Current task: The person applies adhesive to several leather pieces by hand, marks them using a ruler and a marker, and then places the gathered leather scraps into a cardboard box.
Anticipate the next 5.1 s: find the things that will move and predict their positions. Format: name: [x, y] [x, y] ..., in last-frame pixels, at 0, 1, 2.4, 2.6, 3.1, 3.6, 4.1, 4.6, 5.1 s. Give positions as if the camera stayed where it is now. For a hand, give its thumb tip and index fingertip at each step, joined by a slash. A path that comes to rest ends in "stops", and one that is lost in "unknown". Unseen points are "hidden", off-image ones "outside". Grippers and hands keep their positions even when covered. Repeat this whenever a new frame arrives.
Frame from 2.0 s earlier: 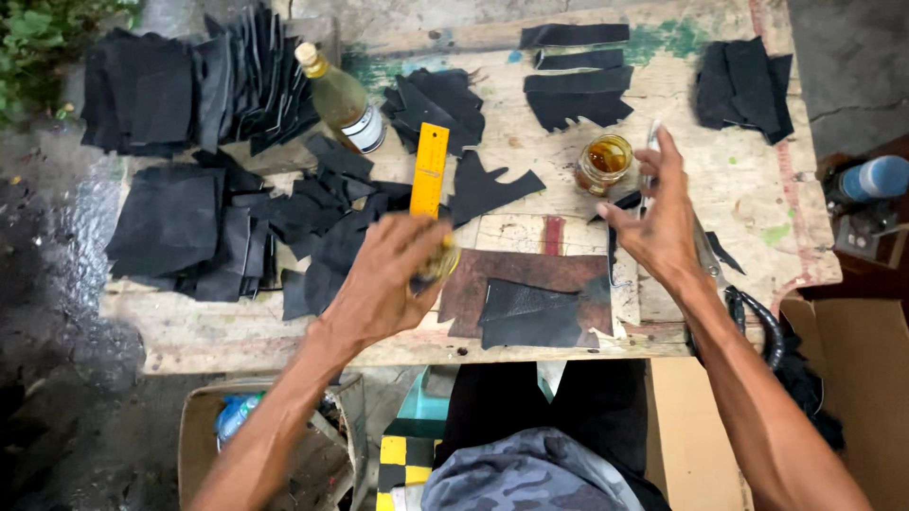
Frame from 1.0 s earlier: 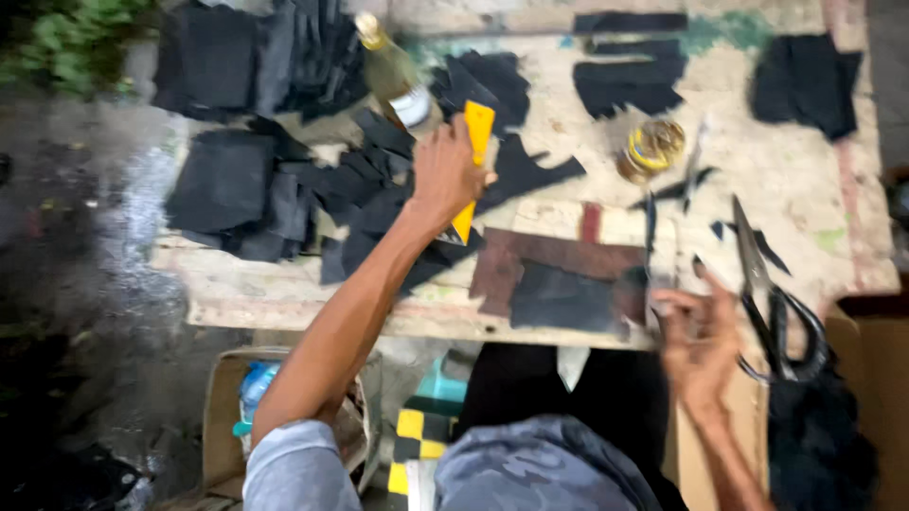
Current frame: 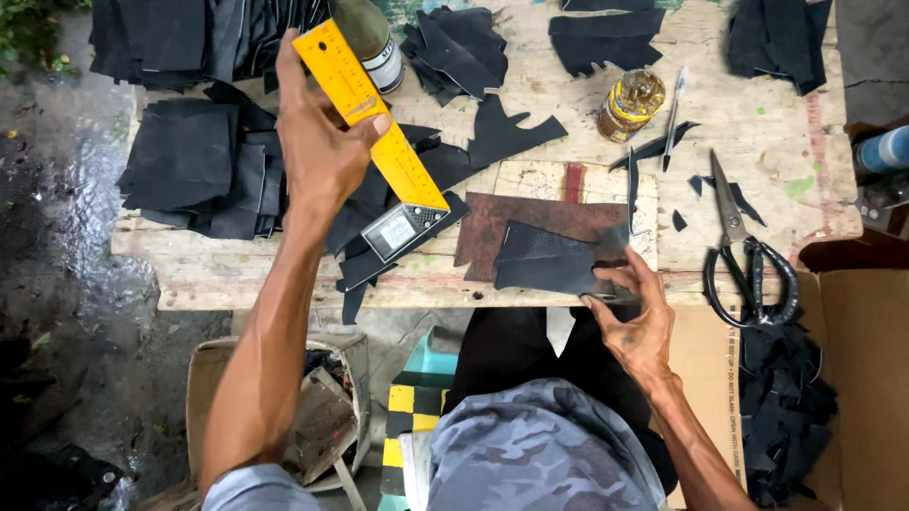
yellow try square ruler: [381, 138] [542, 285] [544, 285] [546, 284] [548, 288] [545, 286] [548, 284] [546, 287] [573, 290]
left hand: [376, 115]/[287, 23] [464, 276]/[458, 298] [474, 283]/[453, 296] [476, 282]/[453, 294] [477, 282]/[453, 297] [474, 283]/[452, 296] [476, 282]/[457, 292] [473, 286]/[450, 298] [608, 222]/[601, 214]
right hand: [586, 300]/[628, 247] [604, 304]/[640, 257] [604, 312]/[637, 264] [606, 315]/[640, 265] [539, 348]/[522, 303] [514, 352]/[501, 297] [515, 350]/[500, 295] [513, 347]/[488, 292] [507, 354]/[494, 322]

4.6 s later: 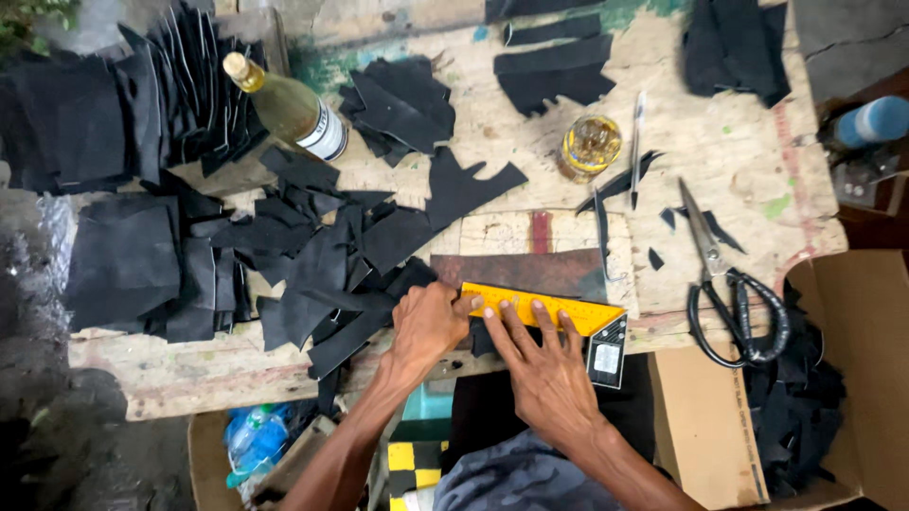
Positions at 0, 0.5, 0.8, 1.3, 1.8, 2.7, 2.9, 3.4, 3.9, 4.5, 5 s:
yellow try square ruler: [551, 312] [581, 311] [603, 300] [601, 297] [587, 295] [590, 295] [593, 295] [600, 295] [610, 286] [583, 302] [535, 380]
clear marker pen: [638, 149] [638, 149] [675, 115] [655, 203] [583, 229] [506, 241] [502, 233] [516, 221] [596, 222] [493, 220] [429, 273]
left hand: [478, 301]/[455, 311] [622, 237]/[614, 228] [685, 167]/[688, 143] [643, 227]/[636, 222] [590, 270]/[587, 261] [518, 260]/[521, 250] [511, 257]/[512, 248] [517, 247]/[519, 242] [612, 264]/[609, 255] [487, 245]/[485, 229] [431, 302]/[428, 288]
right hand: [518, 367]/[491, 312] [512, 372]/[500, 337] [526, 359]/[516, 316] [542, 353]/[518, 295] [529, 355]/[509, 306] [540, 353]/[519, 289] [539, 351]/[521, 288] [545, 353]/[527, 289] [548, 348]/[527, 295] [556, 349]/[531, 286] [603, 377]/[596, 301]

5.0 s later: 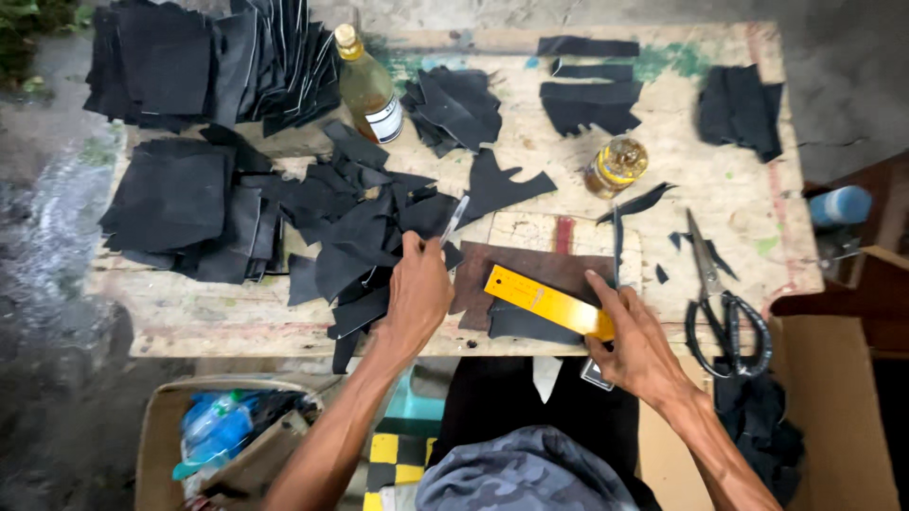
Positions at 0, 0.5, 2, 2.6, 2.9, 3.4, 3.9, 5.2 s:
yellow try square ruler: [557, 307] [540, 198] [424, 366] stops
large black-handled scissors: [714, 294] [714, 294] [822, 380] [780, 348] [740, 335] [728, 335] [741, 339] [741, 335]
rectangular black leather piece: [528, 324] [528, 324] [593, 222] [711, 169] [765, 176] [773, 179] [788, 180] [760, 168]
left hand: [442, 261]/[440, 248] [554, 225]/[544, 209] [573, 209]/[555, 171] [727, 236]/[757, 95] [782, 246]/[847, 48] [784, 275]/[852, 69] [801, 275]/[865, 60] [796, 259]/[820, 54]
right hand: [594, 343]/[594, 271] [624, 302]/[656, 258] [750, 494]/[739, 428] [675, 381]/[695, 377] [668, 383]/[683, 353] [661, 365]/[688, 333] [679, 360]/[687, 357] [696, 355]/[688, 356]

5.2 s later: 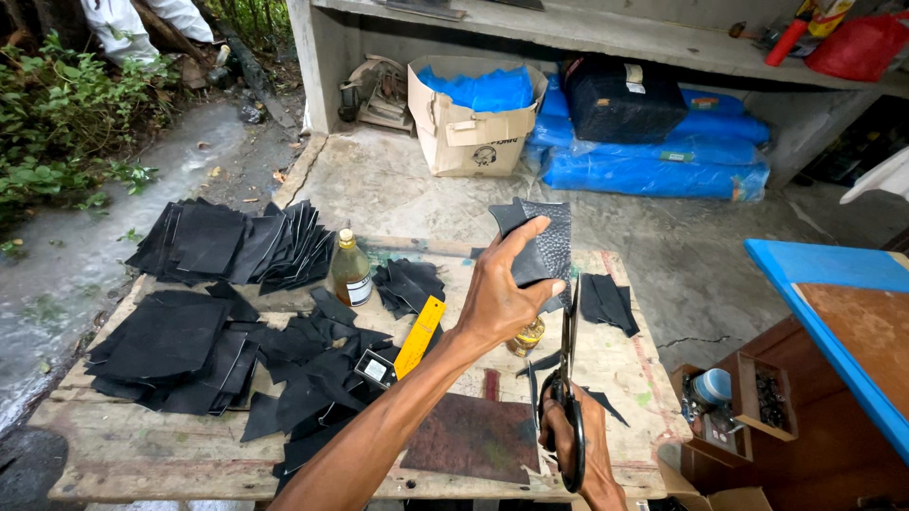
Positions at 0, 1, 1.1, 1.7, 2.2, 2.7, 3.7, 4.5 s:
large black-handled scissors: [567, 383] [563, 385] [563, 384] [579, 402] [629, 394] [589, 401] [588, 375] [588, 375]
rectangular black leather piece: [538, 247] [537, 254] [537, 253] [531, 261] [474, 400] [452, 449] [448, 446] [482, 405]
left hand: [559, 286]/[544, 222] [559, 290]/[545, 227] [561, 290]/[545, 228] [549, 293]/[539, 237] [469, 410]/[456, 376] [421, 458]/[445, 389] [407, 478]/[419, 443] outside/[476, 503]
right hand: [549, 401]/[545, 407] [543, 399]/[546, 425] [543, 401]/[546, 426] [558, 415]/[561, 438] [615, 419]/[665, 407] [593, 427]/[604, 406] [481, 479]/[486, 418] outside

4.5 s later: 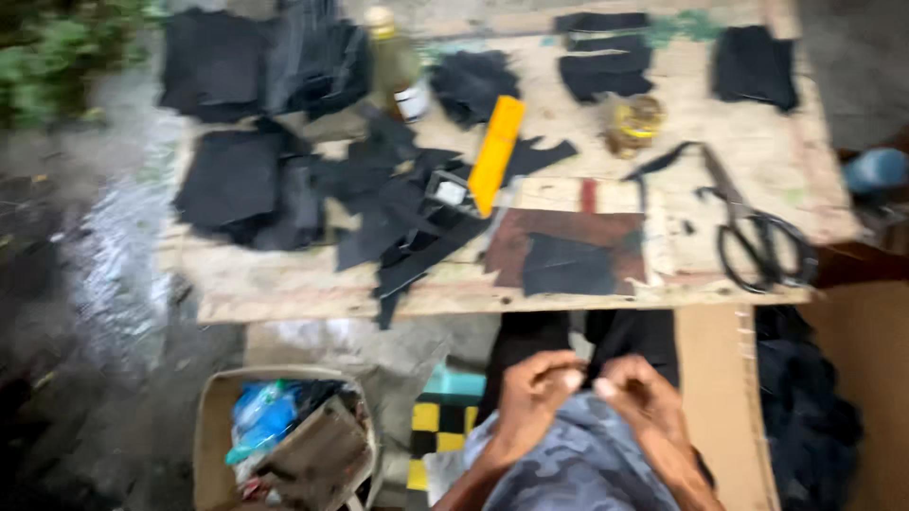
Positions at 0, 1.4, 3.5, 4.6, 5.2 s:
left hand: [576, 376]/[577, 363] [349, 182]/[346, 163] [601, 157]/[606, 135] [779, 414]/[794, 403] [791, 413]/[793, 407]
right hand: [602, 384]/[608, 392] [557, 358]/[558, 348] [722, 401]/[714, 405] [845, 480]/[856, 489] [908, 481]/outside

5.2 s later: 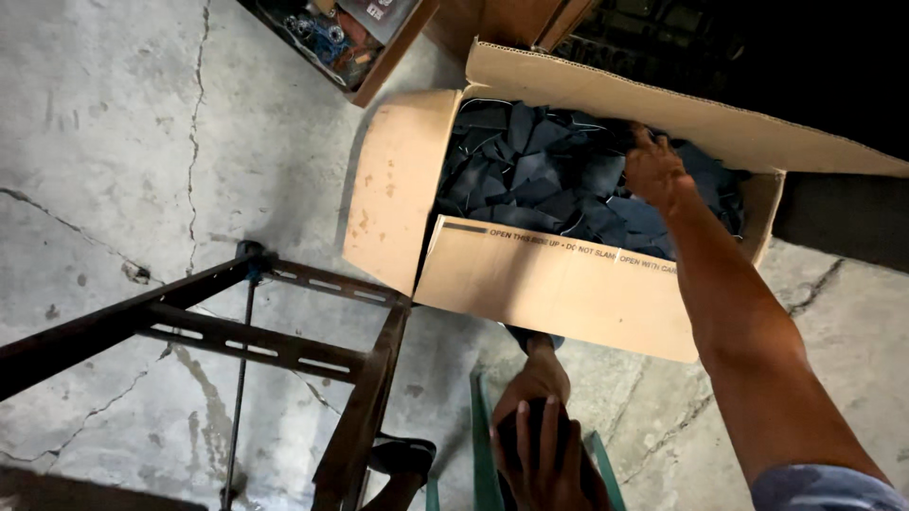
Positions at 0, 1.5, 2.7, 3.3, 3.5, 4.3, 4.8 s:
cardboard box of black scraps: [582, 206] [582, 206] [587, 208] [590, 222] [593, 212] [602, 232] [602, 232]
narrow black leather scrap: hidden [564, 228] hidden hidden hidden [591, 286] [556, 395]
notched black leather scrap: hidden hidden hidden hidden hidden [629, 217] [663, 342]
left hand: [578, 449]/[567, 425] [575, 457]/[561, 427] [582, 456]/[570, 431] [578, 444]/[569, 425] [576, 447]/[570, 425] [579, 432]/[551, 402] [551, 439]/[550, 419]
right hand: [632, 159]/[638, 151] [583, 228]/[609, 206] [573, 221]/[572, 221] [535, 271]/[532, 256] [526, 250]/[524, 233] [675, 261]/[682, 267] [706, 365]/[716, 345]

